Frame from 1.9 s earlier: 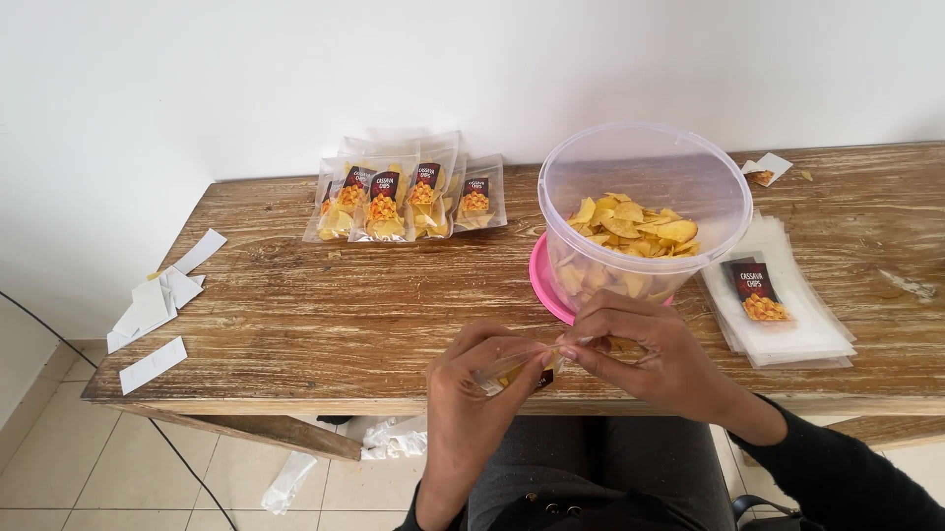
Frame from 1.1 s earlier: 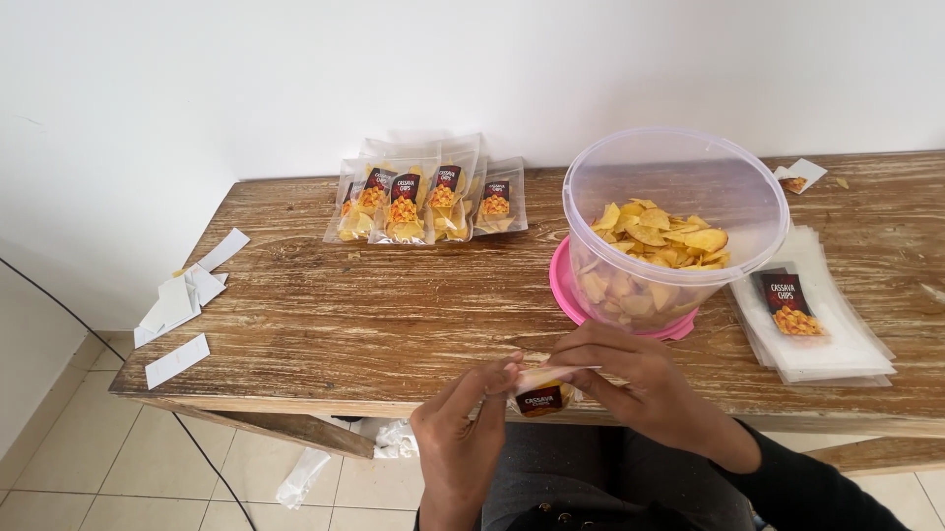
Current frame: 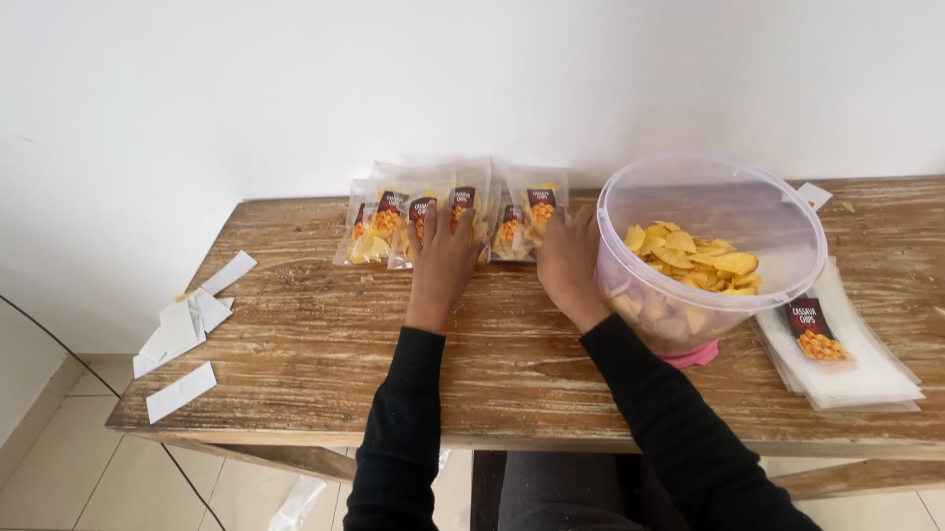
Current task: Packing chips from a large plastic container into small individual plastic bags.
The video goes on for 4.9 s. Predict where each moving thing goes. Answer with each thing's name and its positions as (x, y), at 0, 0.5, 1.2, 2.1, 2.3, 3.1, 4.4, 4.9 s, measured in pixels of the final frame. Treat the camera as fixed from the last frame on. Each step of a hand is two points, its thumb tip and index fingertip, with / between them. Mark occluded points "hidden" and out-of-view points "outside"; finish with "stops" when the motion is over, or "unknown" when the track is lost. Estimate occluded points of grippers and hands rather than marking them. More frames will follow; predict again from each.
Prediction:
clear cassava chips bag: (539, 209) (577, 234) stops
clear cassava chips bag: (814, 330) (814, 330) (813, 343) (854, 443) (874, 429) (864, 381) (798, 371) (745, 375)
left hand: (485, 242)/(473, 212) (514, 246)/(521, 235) (796, 397)/(791, 346) (818, 416)/(839, 421) (862, 425)/(834, 378) (922, 492)/(936, 417) (812, 442)/(795, 457) (805, 459)/(808, 474)
right hand: (544, 251)/(561, 212) (615, 332)/(605, 296) (806, 405)/(805, 363) outside (933, 446)/(911, 419) (905, 467)/(896, 439) (850, 513)/(817, 462) (821, 491)/(789, 437)

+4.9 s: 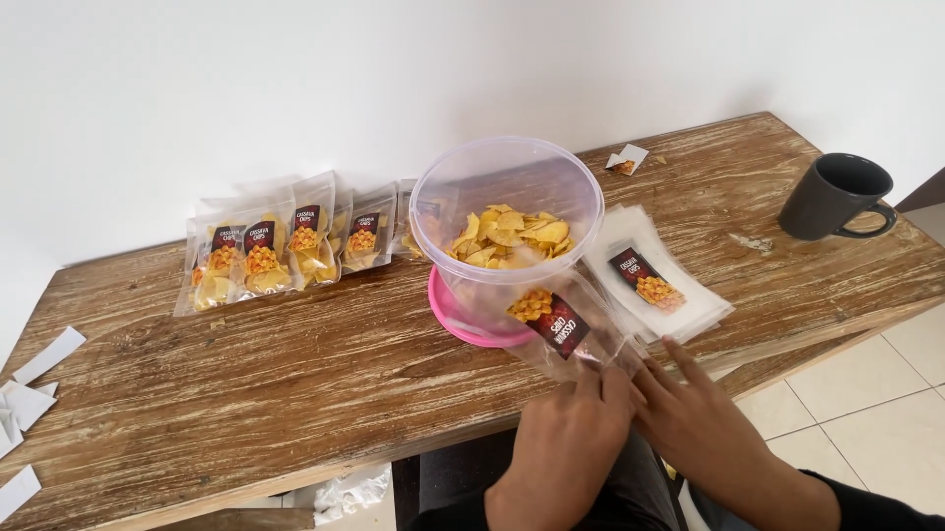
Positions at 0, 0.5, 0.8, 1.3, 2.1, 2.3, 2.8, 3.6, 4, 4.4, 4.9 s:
clear cassava chips bag: (557, 323) (554, 379) (464, 221) (381, 160) (397, 193) (409, 205) (420, 202) (422, 190) (414, 200) (402, 204) (389, 206)
handful of yellow chips: hidden hidden hidden hidden (486, 231) (525, 186) (514, 158) (503, 162) (457, 177) hidden hidden
left hand: (603, 386)/(605, 398) (611, 518)/(656, 360) (467, 273)/(453, 157) (438, 176)/(388, 120) (452, 211)/(416, 152) (466, 233)/(424, 180) (495, 219)/(451, 158) (503, 198)/(459, 144) (481, 213)/(436, 152) (499, 185)/(434, 138) (459, 199)/(406, 136)
right hand: (639, 408)/(604, 368) (620, 461)/(589, 422) (631, 175)/(575, 170) (508, 293)/(449, 271) (488, 251)/(475, 249) (519, 183)/(508, 187) (519, 141)/(494, 134) (493, 136)/(473, 165) (476, 160)/(466, 162) (492, 189)/(483, 189) (480, 278)/(442, 240)

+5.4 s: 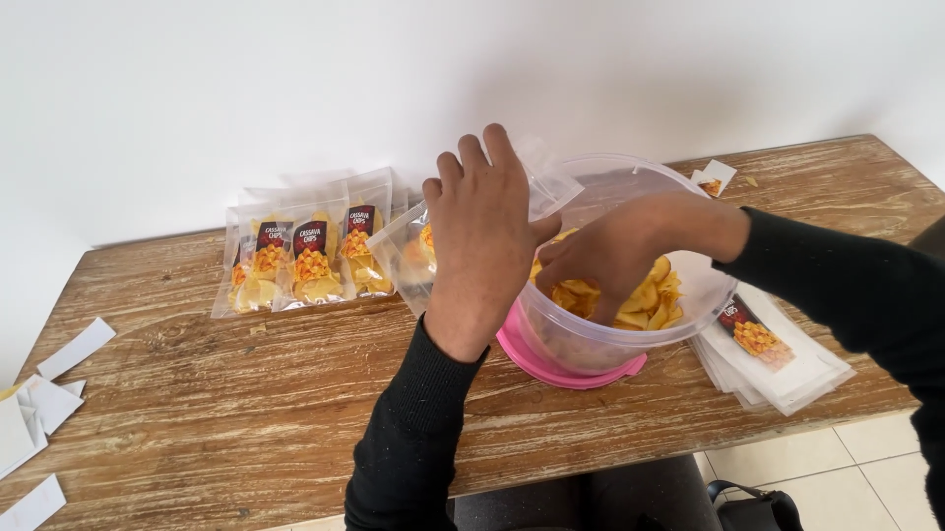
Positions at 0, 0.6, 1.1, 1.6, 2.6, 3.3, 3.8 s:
clear cassava chips bag: (465, 229) (477, 229) (488, 230) (507, 217) (517, 213) (530, 204) (504, 182)
handful of yellow chips: hidden hidden (642, 224) (633, 159) (620, 165) hidden hidden
left hand: (549, 227)/(498, 156) (562, 234)/(513, 154) (574, 246)/(530, 167) (592, 239)/(565, 138) (614, 230)/(582, 129) (649, 230)/(607, 138) (540, 200)/(510, 108)
right hand: (598, 335)/(542, 298) (634, 332)/(595, 300) (638, 239)/(616, 216) (640, 162)/(629, 124) (633, 142)/(619, 143) (655, 214)/(615, 265) (598, 332)/(544, 296)

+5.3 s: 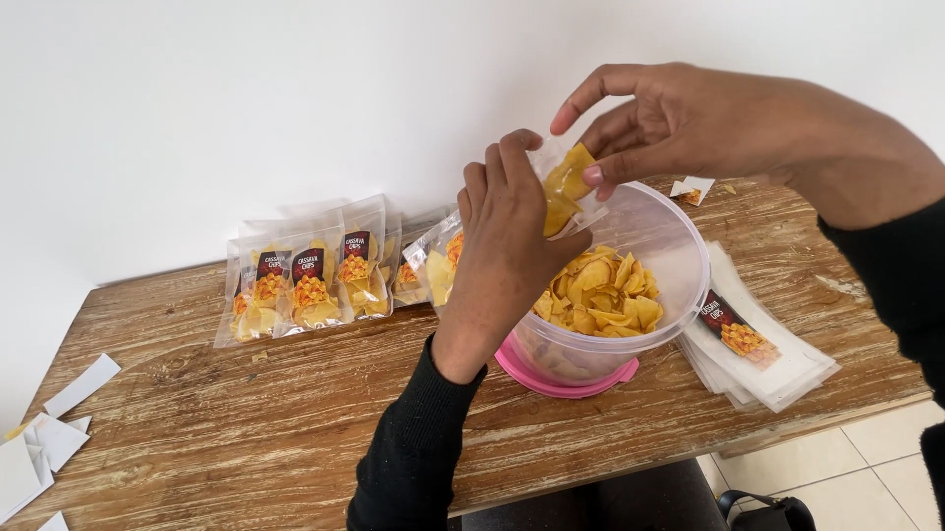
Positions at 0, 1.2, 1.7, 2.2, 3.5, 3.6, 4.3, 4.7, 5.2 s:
clear cassava chips bag: (502, 229) (487, 219) (508, 219) (532, 307) (506, 457) (504, 456) (530, 495) outside outside
small pinch of yellow chips: hidden (583, 255) (529, 160) hidden hidden hidden hidden hidden hidden
left hand: (586, 237)/(546, 156) (545, 226)/(493, 156) (560, 229)/(511, 145) (615, 291)/(525, 207) (488, 471)/(486, 471) (486, 471)/(486, 468) (493, 478)/(479, 504) (539, 500)/(503, 444) (497, 517)/(500, 505)
right hand: (593, 183)/(556, 141) (599, 243)/(574, 236) (560, 149)/(532, 153) (610, 312)/(546, 277) (525, 489)/(494, 470) (521, 492)/(501, 471) (545, 476)/(552, 399) (551, 491)/(549, 485) (556, 499)/(545, 491)

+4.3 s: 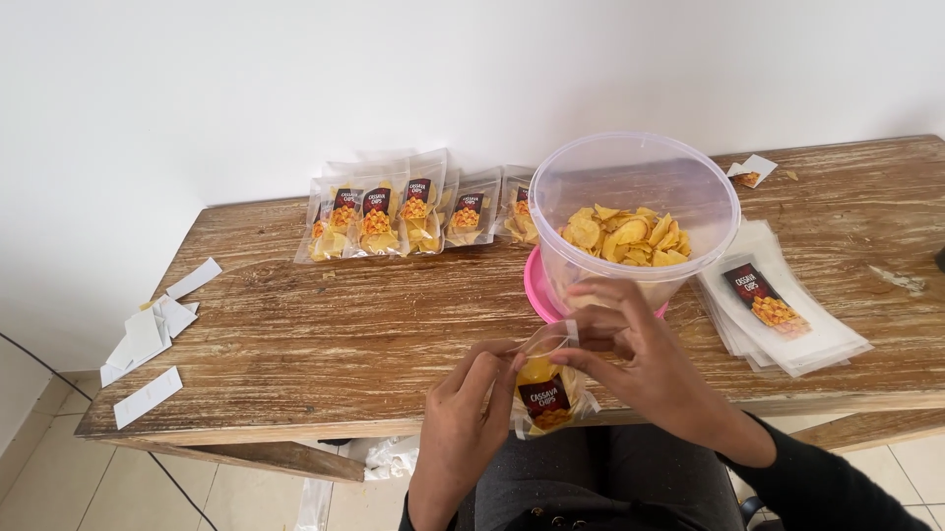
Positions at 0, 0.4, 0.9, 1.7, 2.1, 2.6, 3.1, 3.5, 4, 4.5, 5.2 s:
clear cassava chips bag: (545, 386) (555, 414) (556, 431) (499, 386) (460, 168) (481, 200) stops
clear cassava chips bag: (763, 299) (763, 299) (763, 299) (763, 299) (763, 299) (763, 299) (763, 299) (764, 297) (794, 296) (774, 399) (741, 424)
left hand: (516, 363)/(501, 382) (552, 384)/(527, 335) (515, 403)/(519, 396) (461, 352)/(454, 346) (398, 199)/(372, 175) (447, 232)/(446, 222) (707, 355)/(732, 320) (735, 354)/(756, 320) (768, 324)/(752, 299) (782, 369)/(799, 370) (790, 371)/(761, 377)
right hand: (559, 368)/(574, 310) (562, 372)/(561, 372) (566, 392)/(558, 383) (500, 414)/(485, 363) (464, 163)/(492, 139) (445, 235)/(437, 212) (758, 378)/(764, 323) (770, 350)/(779, 356) (885, 309)/(859, 302) (850, 385)/(848, 345) (861, 405)/(779, 401)

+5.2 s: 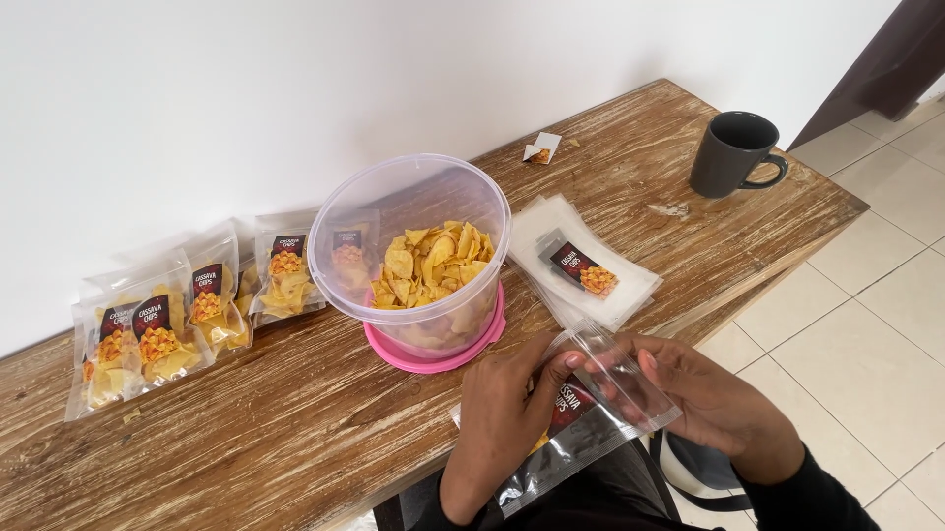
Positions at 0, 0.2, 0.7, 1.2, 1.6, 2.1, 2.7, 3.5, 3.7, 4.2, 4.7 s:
clear cassava chips bag: (564, 413) (559, 414) (565, 411) (562, 415) (578, 423) (576, 423) (297, 340) (308, 205) (306, 213) (314, 246) (316, 241)
handful of yellow chips: hidden hidden hidden hidden hidden hidden hidden hidden (406, 248) (407, 180) (382, 186)
left hand: (575, 356)/(563, 363) (573, 360)/(562, 352) (622, 443)/(621, 423) (606, 405)/(589, 405) (559, 415)/(563, 412) (522, 408)/(523, 388) (349, 313)/(287, 274) (383, 247)/(291, 142) (357, 229)/(303, 169) (398, 256)/(345, 185) (408, 243)/(352, 162)
right hand: (642, 357)/(594, 371) (625, 379)/(596, 384) (622, 413)/(630, 434) (594, 420)/(607, 439) (635, 478)/(605, 468) (655, 482)/(618, 461) (501, 201)/(466, 201) (457, 296)/(420, 280) (448, 293)/(417, 281) (421, 206)/(394, 170) (399, 203)/(359, 177)

